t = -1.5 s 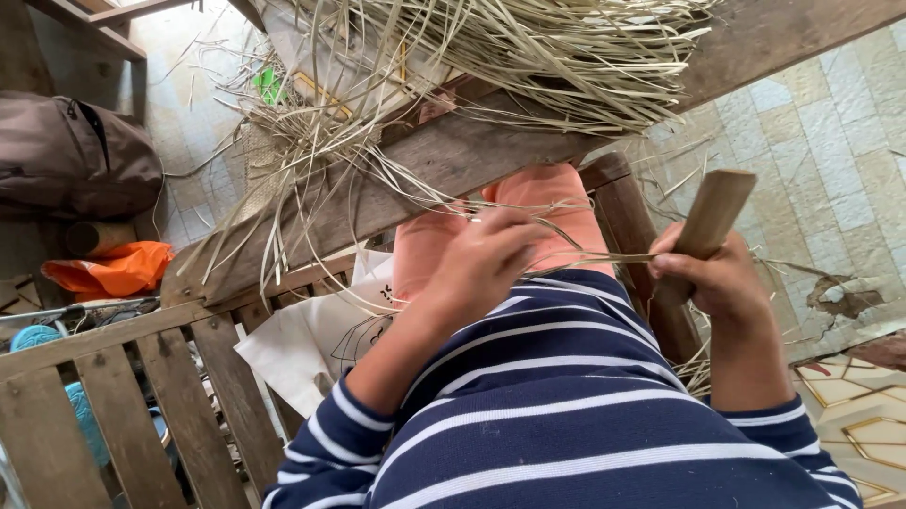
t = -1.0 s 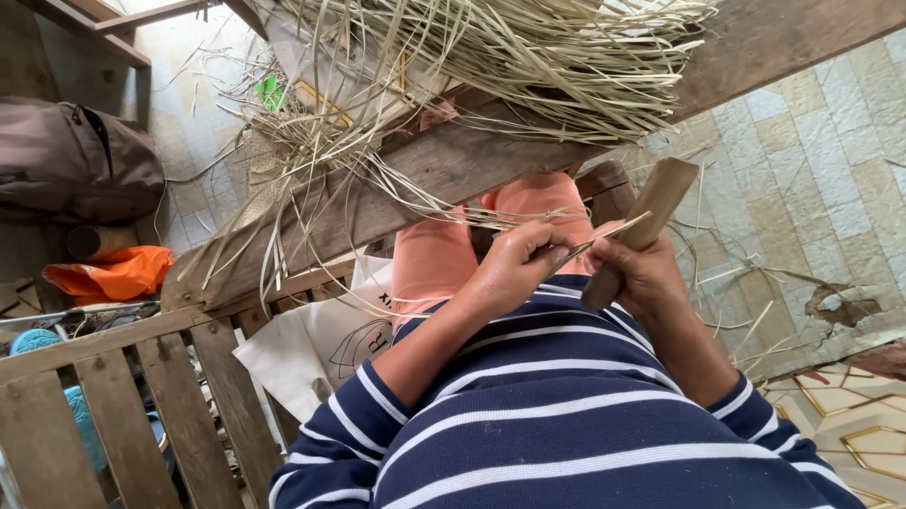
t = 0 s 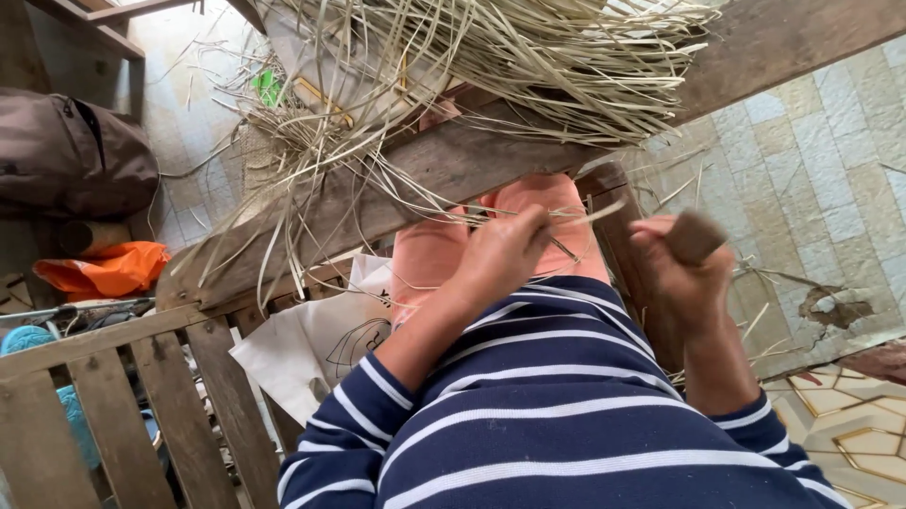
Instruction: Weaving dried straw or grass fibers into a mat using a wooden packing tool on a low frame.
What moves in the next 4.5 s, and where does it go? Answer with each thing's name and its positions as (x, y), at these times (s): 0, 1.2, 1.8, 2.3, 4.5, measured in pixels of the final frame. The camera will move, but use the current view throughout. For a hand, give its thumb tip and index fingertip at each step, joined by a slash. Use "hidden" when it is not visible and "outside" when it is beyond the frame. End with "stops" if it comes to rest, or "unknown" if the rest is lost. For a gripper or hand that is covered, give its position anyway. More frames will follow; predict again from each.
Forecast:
flat wooden stick tool: (689, 243) (668, 180) (574, 232) (734, 215) hidden
long dried straw strands: (566, 222) (572, 256) (483, 273) (580, 273) (555, 238)
left hand: (551, 236)/(548, 231) (556, 272)/(553, 273) (558, 283)/(568, 277) (569, 281)/(568, 280) (478, 256)/(473, 264)
right hand: (624, 235)/(633, 225) (649, 173)/(644, 184) (569, 236)/(575, 262) (698, 217)/(673, 216) unknown

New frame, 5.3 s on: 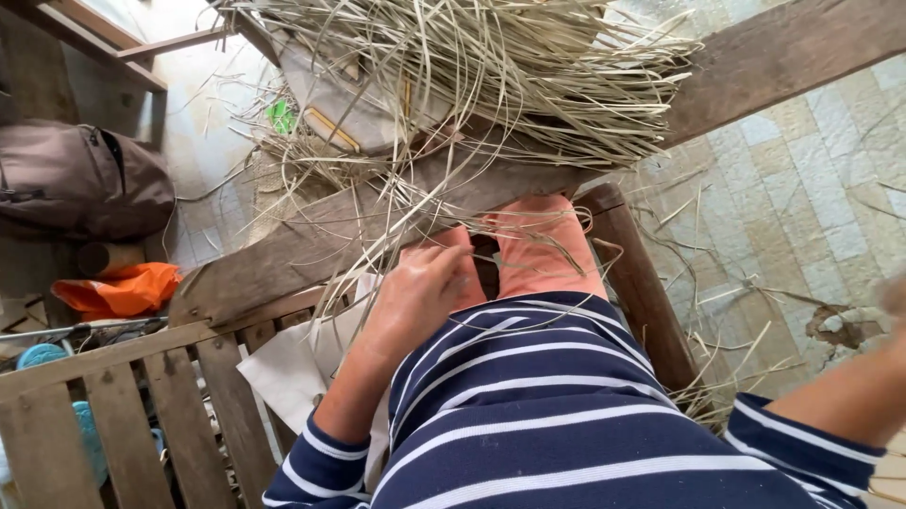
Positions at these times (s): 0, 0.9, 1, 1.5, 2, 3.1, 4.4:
flat wooden stick tool: hidden (824, 216) (804, 217) (656, 216) (726, 169) (669, 190) (548, 249)
long dried straw strands: (545, 269) (617, 235) (604, 223) (567, 213) (596, 231) (531, 245) (515, 256)
left hand: (469, 285)/(473, 252) (572, 253)/(572, 252) (559, 239)/(555, 236) (601, 232)/(587, 236) (563, 255)/(557, 262) (486, 271)/(495, 266) (533, 267)/(529, 276)
right hand: (852, 248)/(848, 234) (814, 182)/(793, 203) (790, 192)/(774, 208) (618, 217)/(594, 208) (699, 154)/(671, 173) (642, 176)/(656, 201) (521, 251)/(525, 242)

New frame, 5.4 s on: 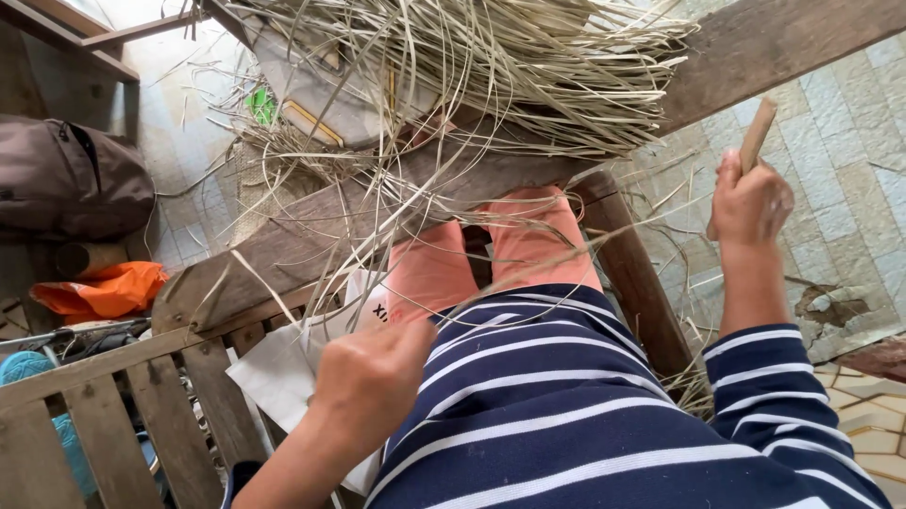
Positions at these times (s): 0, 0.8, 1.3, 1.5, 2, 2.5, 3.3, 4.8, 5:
flat wooden stick tool: (745, 158) (666, 181) (560, 220) (607, 167) (527, 246) (779, 180) (714, 173) (608, 226) (630, 191)
long dried straw strands: (517, 279) (533, 276) (528, 264) (515, 269) (498, 259) (468, 257) (500, 213) (535, 250) (546, 247)
left hand: (424, 335)/(416, 340) (453, 318)/(468, 315) (508, 277)/(513, 295) (466, 305)/(469, 318) (503, 283)/(503, 276) (376, 319)/(383, 303) (334, 244)/(339, 218) (514, 261)/(512, 267) (495, 280)/(502, 286)
right hand: (727, 151)/(715, 173) (636, 177)/(658, 207) (532, 226)/(531, 241) (581, 175)/(586, 192) (507, 239)/(528, 243) (766, 157)/(790, 142) (691, 184)/(692, 206) (557, 228)/(530, 226) (596, 189)/(573, 205)

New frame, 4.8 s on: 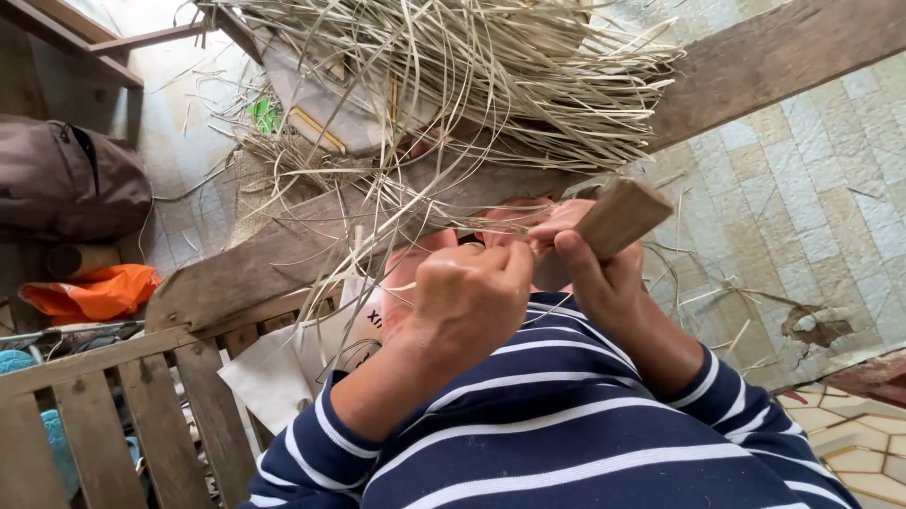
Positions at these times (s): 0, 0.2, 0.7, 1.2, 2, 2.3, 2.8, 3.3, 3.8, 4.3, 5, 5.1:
flat wooden stick tool: (606, 229) (627, 196) (758, 189) (571, 235) (573, 325) (652, 334) (714, 331) (679, 215) (763, 83) (708, 91) (710, 128) (658, 189)
long dried straw strands: (535, 250) (545, 249) (479, 190) (532, 263) (479, 276) (471, 273) (484, 277) (438, 219) (484, 69) hidden hidden hidden
left hand: (514, 261)/(512, 267) (495, 279)/(502, 286) (347, 222)/(331, 213) (493, 250)/(507, 234) (364, 169)/(392, 168) (280, 172)/(304, 169) (268, 185)/(285, 178) (185, 181)/(205, 171) (203, 9)/(235, 15) (376, 94)/(369, 49) (445, 299)/(463, 262) (434, 303)/(453, 262)
right hand: (557, 230)/(530, 227) (594, 194)/(572, 209) (738, 194)/(728, 211) (560, 265)/(550, 263) (570, 334)/(556, 318) (636, 356)/(619, 351) (681, 359)/(669, 356) (640, 241)/(637, 230) (706, 94)/(718, 90) (672, 110)/(680, 100) (666, 143)/(672, 146) (639, 207)/(640, 208)

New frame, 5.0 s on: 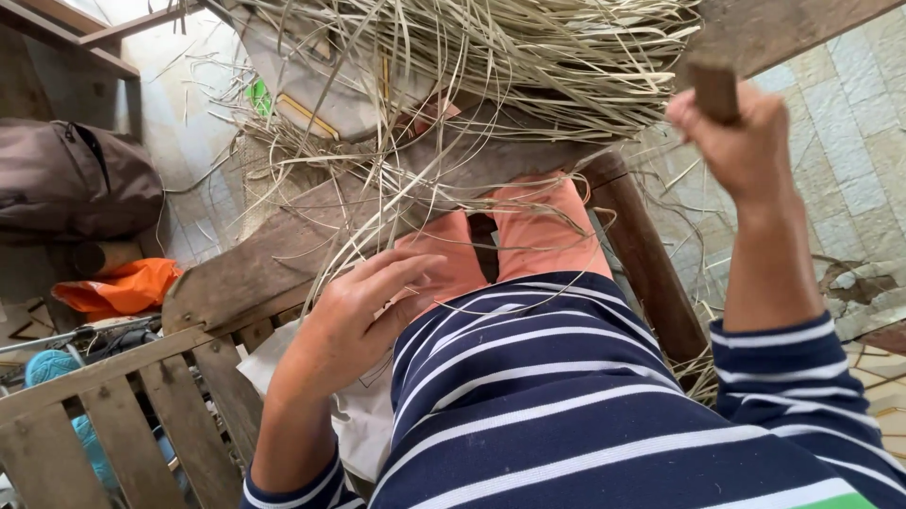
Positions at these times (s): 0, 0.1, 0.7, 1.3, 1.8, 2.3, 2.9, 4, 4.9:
flat wooden stick tool: (715, 93) (660, 165) (630, 236) (646, 227) (686, 224) (667, 234) (648, 228) (588, 226) (573, 198)
long dried straw strand: hidden hidden hidden (558, 291) (549, 306) (563, 269) (554, 244) (535, 249) (548, 271)
left hand: (427, 306)/(442, 266) (416, 311)/(432, 268) (465, 316)/(482, 290) (525, 322)/(514, 317) (479, 332)/(482, 332) (542, 317)/(546, 292) (502, 249)/(511, 257) (542, 253)/(542, 253) (521, 288)/(533, 287)
right hand: (667, 114)/(673, 117) (640, 185)/(642, 186) (615, 257)/(613, 248) (636, 219)/(623, 204) (673, 236)/(667, 201) (607, 263)/(610, 247) (629, 237)/(636, 241) (562, 231)/(556, 208) (553, 224)/(584, 230)

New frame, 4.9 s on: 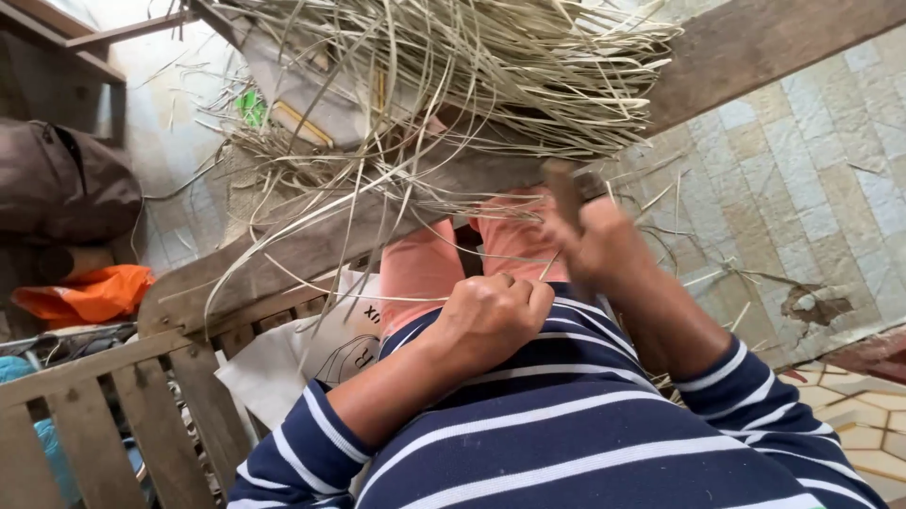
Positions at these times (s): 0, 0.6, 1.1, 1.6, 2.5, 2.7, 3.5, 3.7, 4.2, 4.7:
flat wooden stick tool: (569, 205) (651, 161) (547, 280) (648, 202) hidden hidden (592, 222) (549, 229) (622, 191) (705, 189)
long dried straw strand: (544, 274) (545, 266) (516, 261) (417, 273) (579, 238) (587, 224) (544, 256) (529, 249) (562, 261) (545, 271)
left hand: (518, 289)/(530, 288) (528, 282)/(517, 288) (520, 274)/(523, 271) (78, 411)/(71, 403) (462, 255)/(477, 242) (437, 231)/(437, 229) (525, 265)/(516, 272) (522, 267)/(520, 273) (540, 285)/(535, 290) (487, 297)/(498, 288)
right hand: (549, 229)/(578, 237) (626, 168)/(626, 180) (547, 280)/(530, 243) (629, 230)/(631, 231) unknown

